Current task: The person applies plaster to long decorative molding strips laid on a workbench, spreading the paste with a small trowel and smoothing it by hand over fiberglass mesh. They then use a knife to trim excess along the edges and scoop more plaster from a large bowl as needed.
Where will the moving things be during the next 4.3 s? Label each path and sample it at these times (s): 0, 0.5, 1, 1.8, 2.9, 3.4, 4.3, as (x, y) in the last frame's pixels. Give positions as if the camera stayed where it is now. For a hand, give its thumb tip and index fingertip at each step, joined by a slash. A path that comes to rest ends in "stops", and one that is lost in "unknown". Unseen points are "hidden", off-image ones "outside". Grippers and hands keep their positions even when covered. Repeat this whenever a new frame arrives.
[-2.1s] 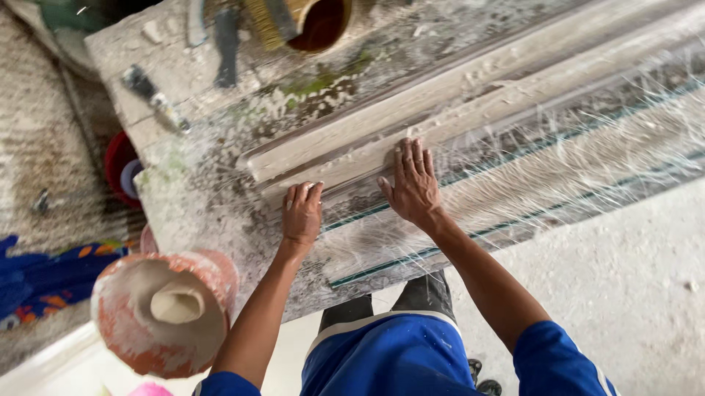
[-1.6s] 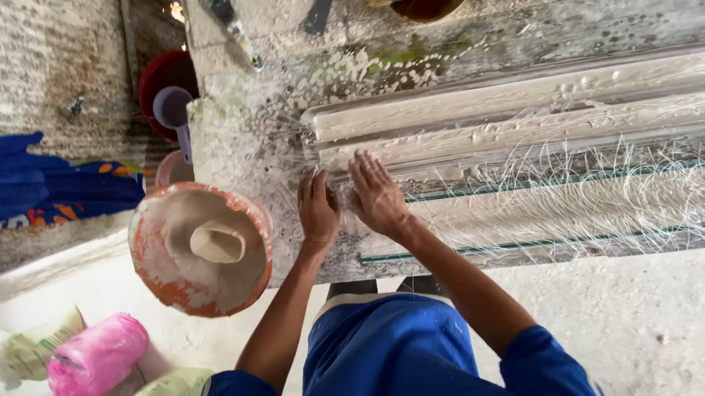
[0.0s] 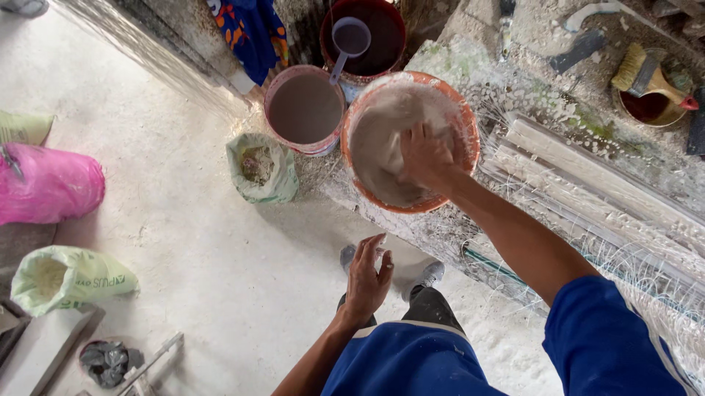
white plastic scoop cup: (401, 152) (380, 155) (500, 210) (532, 235) outside outside outside
left hand: (388, 254)/(382, 233) (379, 250)/(373, 230) (417, 259)/(411, 241) (485, 282)/(466, 268) outside/(681, 355) outside outside
right hand: (392, 170)/(414, 119) (385, 158)/(397, 134) (512, 209)/(501, 185) (522, 227)/(539, 209) outside outside outside

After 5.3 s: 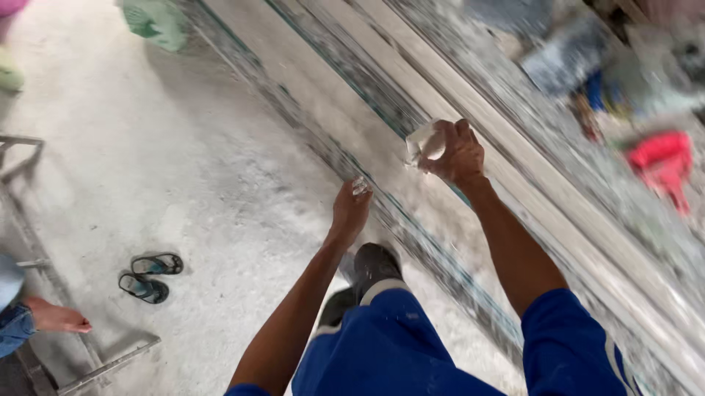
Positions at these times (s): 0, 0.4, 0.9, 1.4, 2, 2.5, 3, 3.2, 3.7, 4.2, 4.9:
white plastic scoop cup: (426, 143) (299, 0) outside outside outside outside outside outside outside hidden hidden
left hand: (371, 190)/(359, 177) (268, 97)/(260, 91) (219, 41)/(214, 38) (220, 32)/(217, 31) (232, 37)/(228, 35) (230, 36)/(228, 31) (211, 30)/(216, 29) (211, 40)/(214, 33) (214, 51)/(216, 47) (236, 83)/(232, 78) (363, 214)/(355, 202)
right hand: (420, 152)/(445, 121) (287, 11)/outside outside outside (235, 7)/outside outside outside outside (240, 75)/(240, 47) (249, 80)/(243, 44) (387, 218)/(385, 183)

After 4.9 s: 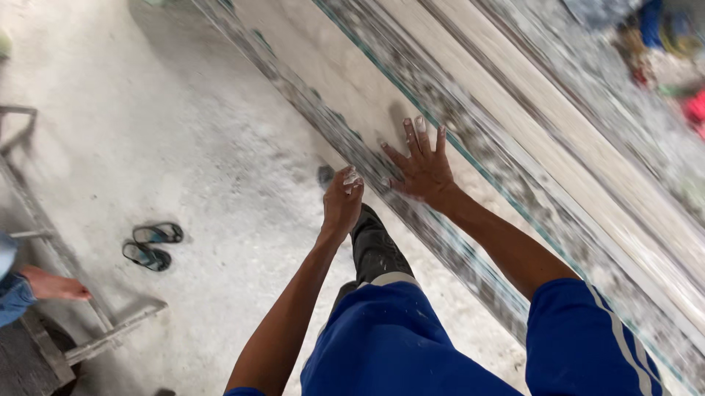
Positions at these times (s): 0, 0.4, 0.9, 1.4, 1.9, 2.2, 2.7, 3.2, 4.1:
left hand: (360, 181)/(351, 167) (453, 269)/(442, 250) (568, 383)/(551, 361) outside outside outside outside (570, 352)/(571, 327) (352, 143)/(359, 131)
right hand: (388, 185)/(386, 145) (475, 277)/(472, 239) outside/(598, 381) outside outside outside outside outside (521, 261)/(536, 305)

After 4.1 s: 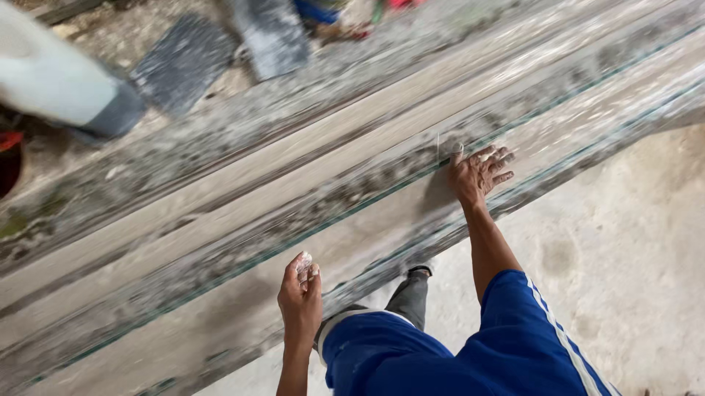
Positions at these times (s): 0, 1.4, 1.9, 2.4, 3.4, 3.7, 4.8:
left hand: (316, 271)/(304, 258) outside outside outside outside outside outside
right hand: (456, 146)/(496, 143) outside/(121, 361) outside/(107, 381) outside/(92, 373) (79, 349)/(83, 341) (126, 331)/(142, 324) (76, 389)/(81, 380)

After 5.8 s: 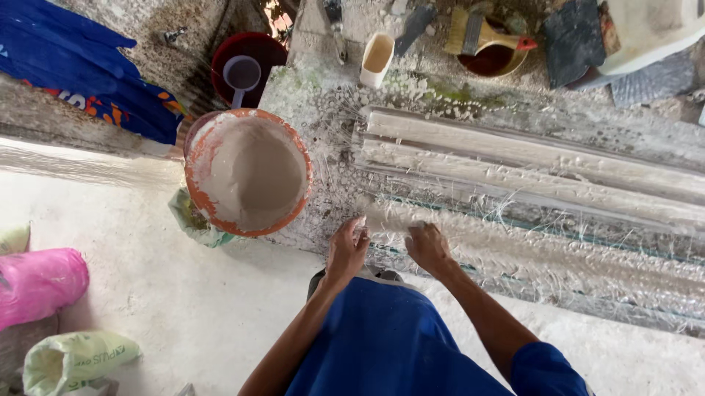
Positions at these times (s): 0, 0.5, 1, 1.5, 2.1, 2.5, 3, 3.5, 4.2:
putty knife with dark handle: (337, 31) (337, 31) (337, 31) (360, 46) (339, 95) (389, 182) (417, 299) (398, 281) (450, 313)
left hand: (365, 230)/(360, 216) (322, 167)/(317, 152) (205, 63)/(203, 55) (201, 60)/(198, 55) (202, 61)/(190, 37) (205, 141)/(204, 131) (362, 276)/(356, 259) (348, 255)/(343, 253) (356, 270)/(366, 262)
right hand: (406, 223)/(406, 222) (359, 147)/(360, 145) (335, 132)/(337, 132) (369, 86)/(391, 75) (336, 113)/(349, 112) (365, 174)/(365, 170) (400, 283)/(395, 279) (381, 266)/(380, 265) (429, 285)/(428, 289)

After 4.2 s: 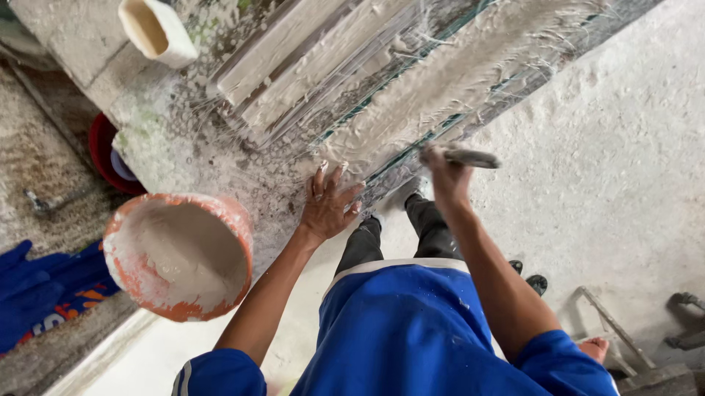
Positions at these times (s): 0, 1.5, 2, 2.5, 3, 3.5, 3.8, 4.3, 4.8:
putty knife with dark handle: (460, 158) (554, 171) (476, 133) (597, 64) outside (672, 0) outside outside outside
left hand: (358, 203)/(360, 187) (487, 111)/(498, 78) (387, 181)/(393, 170) (435, 143)/(440, 129) (585, 33)/(579, 23) (534, 69)/(534, 62) (577, 35)/(579, 28) outside outside
right hand: (428, 149)/(431, 153) (515, 157)/(505, 160) (443, 131)/(441, 137) (548, 59)/(554, 69) outside (611, 8)/(602, 20) outside outside outside

